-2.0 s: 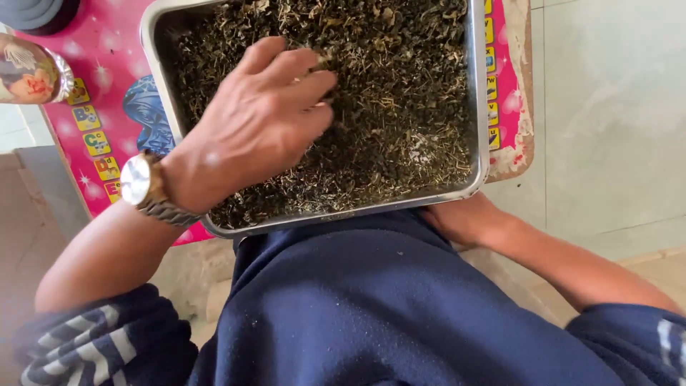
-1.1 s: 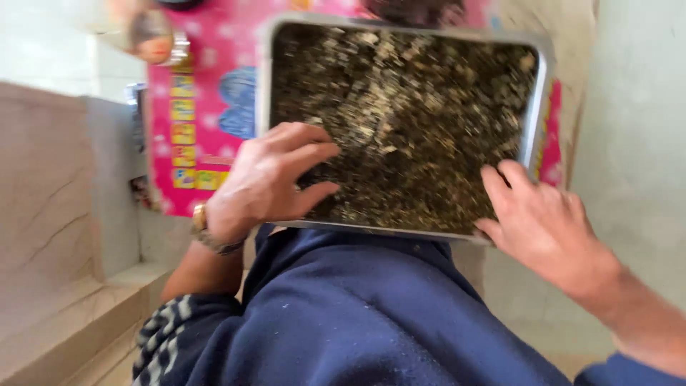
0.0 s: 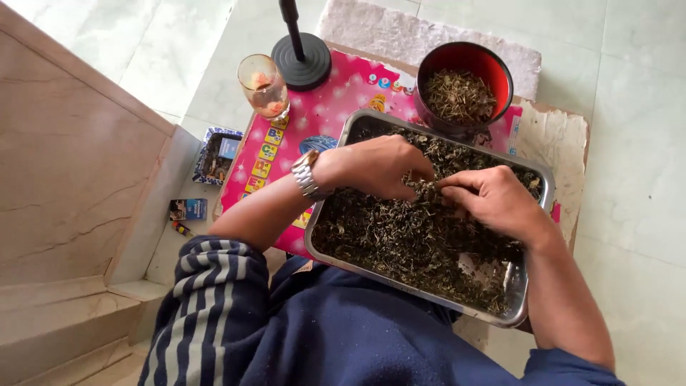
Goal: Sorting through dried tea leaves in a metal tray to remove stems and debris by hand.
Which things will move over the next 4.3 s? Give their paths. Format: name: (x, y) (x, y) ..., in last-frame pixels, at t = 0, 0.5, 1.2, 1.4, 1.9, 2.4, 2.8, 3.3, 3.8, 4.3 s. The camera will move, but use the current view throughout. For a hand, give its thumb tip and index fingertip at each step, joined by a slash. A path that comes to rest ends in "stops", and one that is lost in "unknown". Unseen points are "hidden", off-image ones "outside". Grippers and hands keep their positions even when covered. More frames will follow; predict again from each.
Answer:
left hand: (415, 195)/(430, 183) (417, 202)/(422, 194) (410, 166)/(416, 168) (404, 166)/(411, 166) (405, 167)/(408, 165) (407, 170)/(407, 165) (405, 164)/(406, 164) (408, 161)/(411, 160) (428, 165)/(418, 162) (412, 158)/(408, 167)
right hand: (444, 191)/(436, 188) (443, 210)/(443, 210) (463, 173)/(461, 173) (468, 166)/(464, 163) (462, 166)/(459, 150) (464, 165)/(458, 155) (441, 150)/(441, 147) (459, 158)/(456, 159) (448, 168)/(447, 154) (464, 158)/(462, 156)

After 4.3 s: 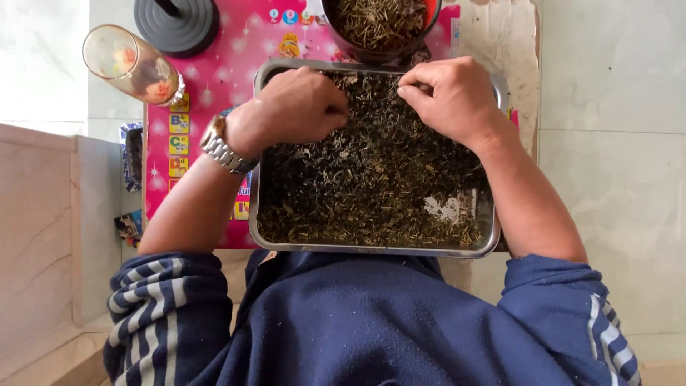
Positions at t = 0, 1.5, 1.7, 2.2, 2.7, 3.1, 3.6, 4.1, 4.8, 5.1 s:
pile of dried tea leaves: (375, 161) (379, 166) (379, 174) stops
left hand: (340, 108)/(340, 119) (355, 88)/(356, 92) (363, 90)/(360, 97) (384, 110)/(377, 106) (351, 130)/(343, 132) (352, 138)/(345, 133) (357, 140)/(357, 143) (357, 154)/(359, 156) (359, 153)/(359, 155) (366, 142)/(366, 150)
right hand: (399, 90)/(397, 88) (398, 93)/(395, 91) (397, 101)/(395, 95) (385, 102)/(391, 113) outside/(407, 3) (387, 132)/(384, 122) (387, 150)/(385, 138) (389, 146)/(392, 139) (390, 142)/(389, 133) (389, 141)/(389, 134)

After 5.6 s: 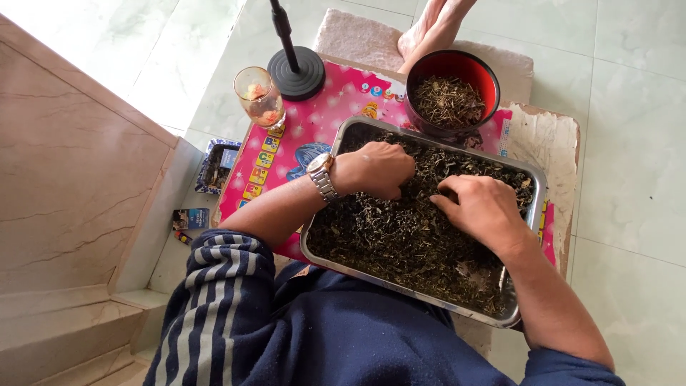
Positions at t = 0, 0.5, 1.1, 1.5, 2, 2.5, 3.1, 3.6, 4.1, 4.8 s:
pile of dried tea leaves: (422, 220) (421, 221) (421, 220) (419, 214) stops
left hand: (395, 191)/(389, 186) (395, 193)/(391, 186) (408, 188)/(394, 182) (407, 203)/(418, 195) (391, 152)/(401, 161) (387, 171)/(390, 174) stops
right hand: (437, 195)/(441, 189) (434, 196)/(438, 189) (444, 188)/(449, 192) (439, 201)/(438, 194) (460, 170)/(458, 167) (426, 192)/(428, 183) (436, 188)/(454, 190) (427, 196)/(444, 185) (432, 188)/(445, 188) (435, 194)/(437, 193)

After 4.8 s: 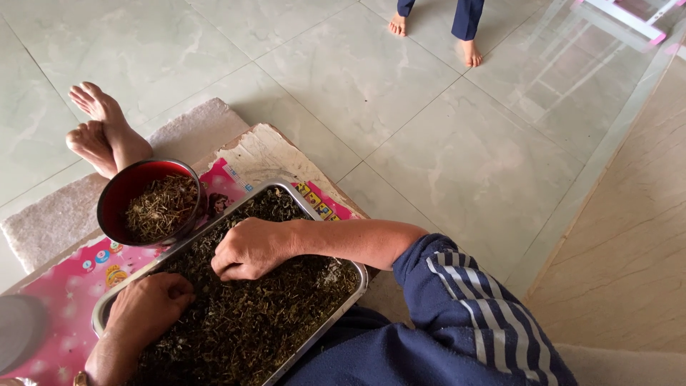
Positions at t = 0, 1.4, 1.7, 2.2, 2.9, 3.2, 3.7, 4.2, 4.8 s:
pile of dried tea leaves: (238, 295) (237, 294) (232, 298) (238, 300) (235, 314) (234, 299) (228, 310) (234, 308) (221, 305)
left hand: (189, 300)/(192, 294) (175, 301)/(188, 295) (205, 292)/(217, 290) (207, 288)/(204, 283) (214, 279)/(214, 274) (185, 285)/(184, 275) (97, 234)/(102, 226) (192, 320)/(188, 309) (207, 295)/(196, 259)
right hand: (224, 279)/(226, 275) (219, 265)/(217, 261) (217, 266)/(211, 269) (204, 275)/(204, 272) (204, 274)/(213, 279) (203, 284)/(216, 285) (212, 275)/(215, 279) (175, 226)/(158, 216) (226, 272)/(207, 256)

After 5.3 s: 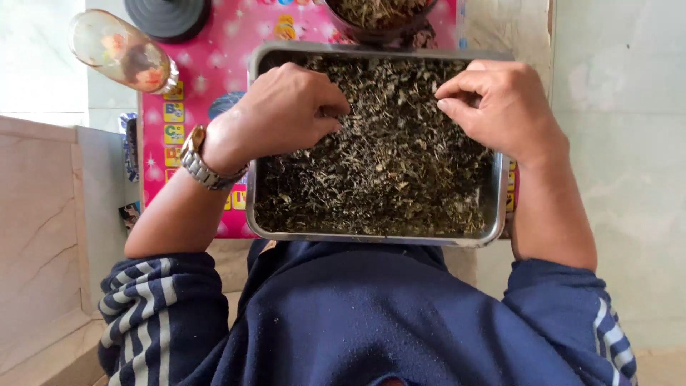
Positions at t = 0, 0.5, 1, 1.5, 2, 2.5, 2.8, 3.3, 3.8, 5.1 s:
left hand: (331, 118)/(348, 113) (336, 122)/(341, 119) (364, 92)/(361, 99) (336, 111)/(339, 123) (363, 97)/(367, 105) (361, 84)/(360, 94) (363, 46)/(363, 57) (364, 65)/(370, 72) (367, 105)/(364, 116) (371, 51)/(368, 65)
right hand: (437, 101)/(434, 93) (423, 124)/(424, 125) (416, 112)/(421, 104) (437, 85)/(428, 84) (429, 89)/(425, 80) (428, 90)/(422, 83) (429, 91)/(422, 85) (427, 92)/(422, 87) (423, 93)/(421, 83) (420, 97)/(413, 96)

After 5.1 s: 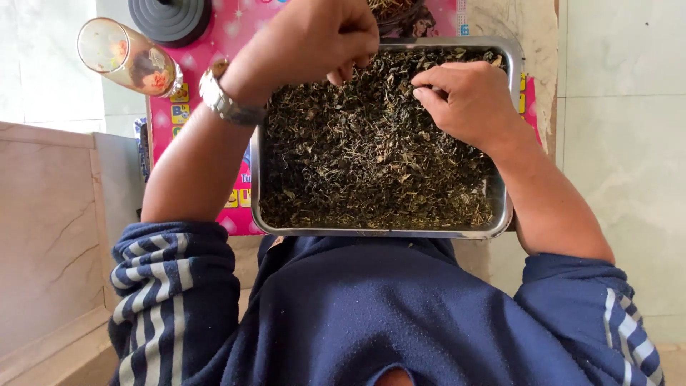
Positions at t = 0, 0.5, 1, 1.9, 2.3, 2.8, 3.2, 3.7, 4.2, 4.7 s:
left hand: (366, 43)/(363, 57) (380, 30)/(367, 50) (325, 95)/(319, 106) (317, 157)/(340, 113) (329, 169)/(345, 132) (324, 99)/(341, 87) (301, 132)/(309, 125) (312, 93)/(317, 97) (357, 113)/(357, 105) (369, 122)/(364, 108)
right hand: (420, 88)/(413, 87) (418, 89)/(412, 86) (417, 86)/(413, 83) (438, 111)/(433, 80) (410, 170)/(404, 135) (429, 108)/(420, 76) (419, 102)/(404, 89) (395, 94)/(398, 100) (400, 92)/(408, 98) (397, 80)/(401, 84)

